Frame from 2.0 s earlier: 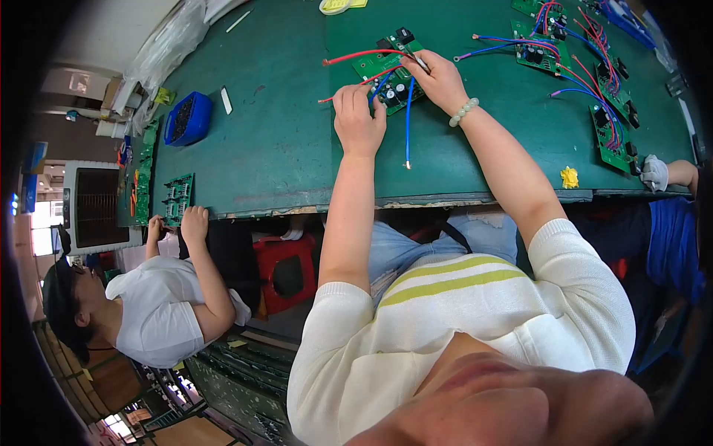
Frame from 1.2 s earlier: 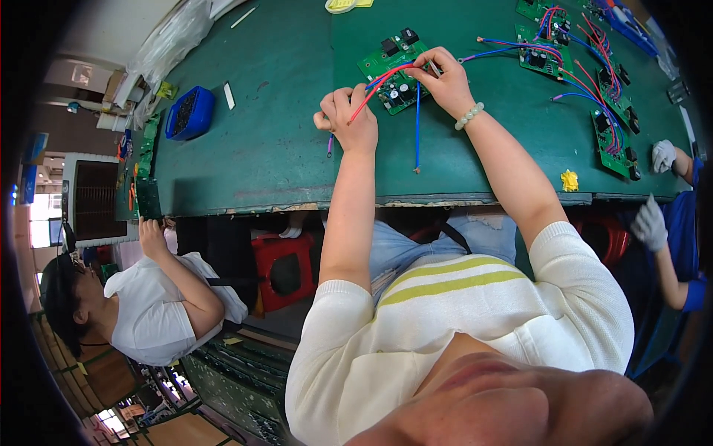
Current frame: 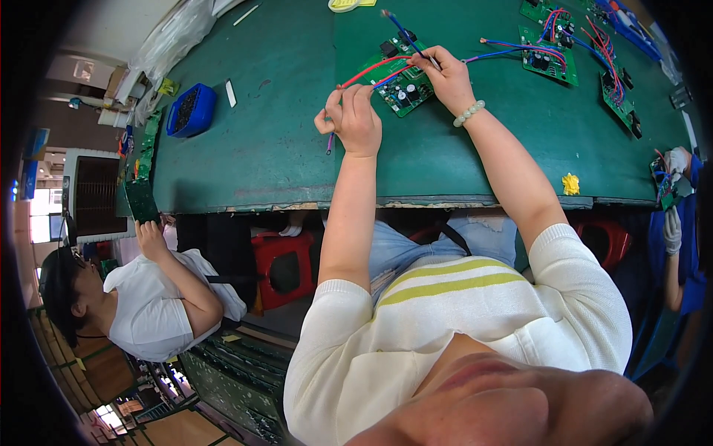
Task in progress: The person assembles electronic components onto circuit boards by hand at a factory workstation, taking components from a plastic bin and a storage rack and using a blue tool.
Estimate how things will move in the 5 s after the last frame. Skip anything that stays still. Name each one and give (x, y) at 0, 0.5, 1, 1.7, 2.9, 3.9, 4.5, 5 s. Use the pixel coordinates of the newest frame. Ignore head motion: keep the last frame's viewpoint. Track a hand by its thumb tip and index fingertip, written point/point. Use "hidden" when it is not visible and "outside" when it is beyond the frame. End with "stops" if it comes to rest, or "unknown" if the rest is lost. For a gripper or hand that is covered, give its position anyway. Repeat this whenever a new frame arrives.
green circuit board with red and blue wires: (401, 74) (402, 75) (405, 77) (407, 65) (404, 68) (400, 85) stops
small flat white tool with dark tip: (435, 64) (433, 62) (439, 63) (444, 52) (435, 54) (429, 62) (426, 73) (420, 77)
left hand: (368, 93)/(370, 91) (373, 93)/(379, 87) (381, 97)/(382, 92) (404, 90)/(399, 84) (404, 93)/(399, 84) (401, 105)/(398, 101) stops
right hand: (416, 62)/(419, 59) (411, 64)/(420, 63) (426, 61)/(425, 58) (430, 51)/(428, 52) (423, 51)/(421, 45) (418, 61)/(414, 56) (413, 77)/(410, 69) (410, 78)/(406, 68)

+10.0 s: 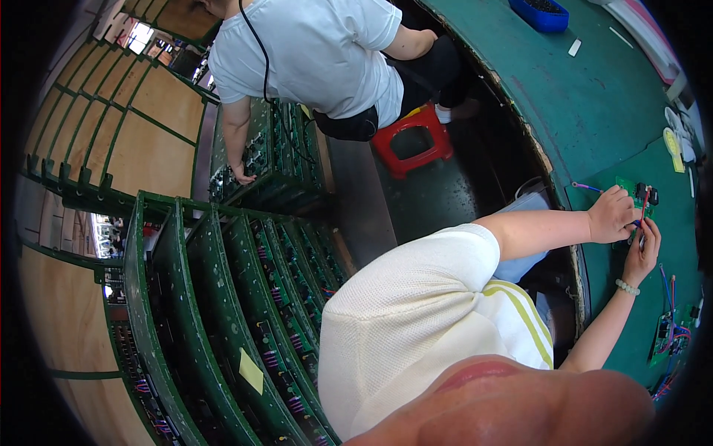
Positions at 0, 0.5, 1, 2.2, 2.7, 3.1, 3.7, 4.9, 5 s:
left hand: (630, 228)/(639, 217) (629, 224)/(640, 206) (617, 219)/(620, 205) (624, 238)/(615, 221) (639, 221)/(626, 239) (632, 220)/(627, 231) (632, 206)/(611, 229) stops
right hand: (641, 228)/(645, 221) (644, 231)/(651, 225) (636, 242)/(637, 216) (637, 239)/(640, 221) (643, 232)/(650, 223) stops

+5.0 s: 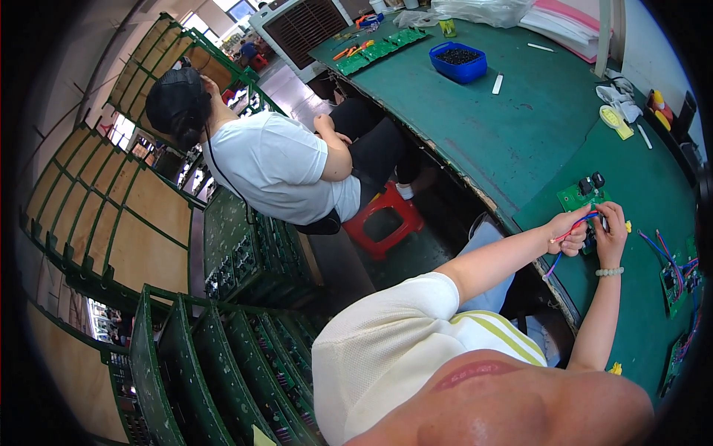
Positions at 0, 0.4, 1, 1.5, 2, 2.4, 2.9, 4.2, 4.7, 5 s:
green circuit board with red and blue wires: (587, 207) (587, 208) (588, 207) (588, 207) (588, 207) (590, 205) (607, 209) (613, 202) (620, 213) (621, 211)
small flat white tool with dark tip: (604, 222) (603, 222) (603, 222) (603, 222) (604, 223) (608, 222) (626, 223) (623, 214) (623, 215) (624, 222)
left hand: (585, 202)/(570, 232) (596, 223)/(575, 234) (595, 226)/(577, 235) (593, 226)/(581, 236) (594, 227)/(579, 238) (594, 227)/(585, 237) (593, 228)/(592, 242) (585, 222)/(575, 240) (578, 215)/(574, 233) (564, 189)/(566, 209)
right hand: (598, 217)/(601, 208) (602, 220)/(601, 208) (601, 220)/(600, 208) (601, 220)/(600, 207) (602, 219)/(602, 209) (607, 221)/(608, 210) (626, 220)/(628, 209) (625, 219)/(628, 210) (624, 217)/(626, 214) (604, 235)/(619, 218)

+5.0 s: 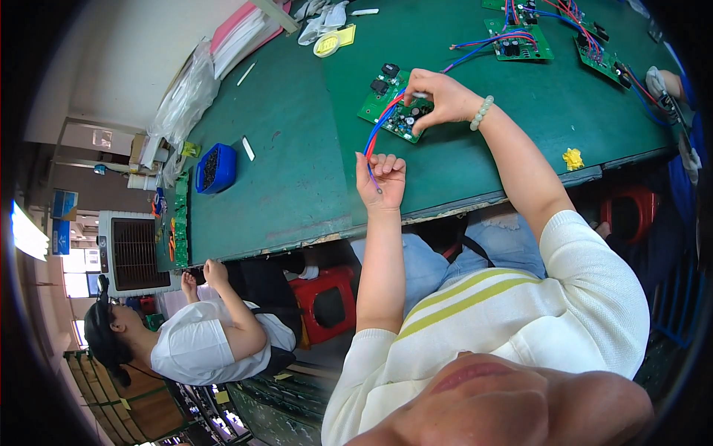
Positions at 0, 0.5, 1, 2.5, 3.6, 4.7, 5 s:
green circuit board with red and blue wires: (398, 105) (396, 70) (397, 55) (470, 17) stops
small flat white tool with dark tip: (419, 96) (454, 88) (438, 87) (499, 55) (421, 46) (431, 38) (435, 40)
left hand: (353, 154)/(372, 165) (332, 172)/(367, 162) (349, 158)/(374, 157) (352, 158)/(373, 159) (357, 150)/(374, 154) stops
right hand: (420, 127)/(412, 100) (409, 95)/(411, 80) (406, 89)/(401, 78) (469, 33)/(477, 27) (414, 46)/(409, 56) (409, 48)/(428, 64) (414, 46)/(429, 63)

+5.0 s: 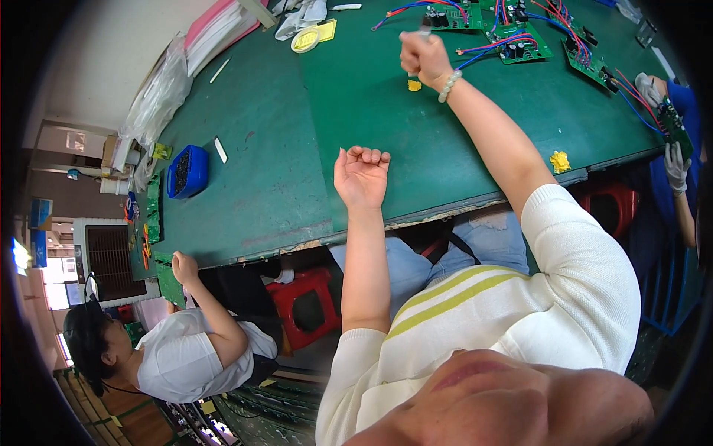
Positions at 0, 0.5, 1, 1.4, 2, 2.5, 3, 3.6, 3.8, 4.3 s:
small flat white tool with dark tip: (422, 37) (407, 36) (407, 43) (400, 51) (390, 66) (388, 83) (385, 63) (356, 90) (354, 98) (338, 84)
left hand: (340, 149)/(357, 153) (342, 151)/(358, 155) (345, 149)/(361, 153) (346, 150)/(362, 153) (347, 149)/(362, 154) (351, 147)/(366, 152) (354, 142)/(369, 147) (351, 148)/(364, 151) (346, 152)/(359, 156) (344, 150)/(355, 156)
right hand: (400, 42)/(415, 60) (388, 43)/(404, 61) (392, 49)/(405, 63) (387, 59)/(402, 71) (380, 72)/(391, 80) (377, 86)/(396, 88) (382, 73)/(377, 75) (367, 95)/(369, 64) (368, 107)/(358, 93) (361, 95)/(350, 87)

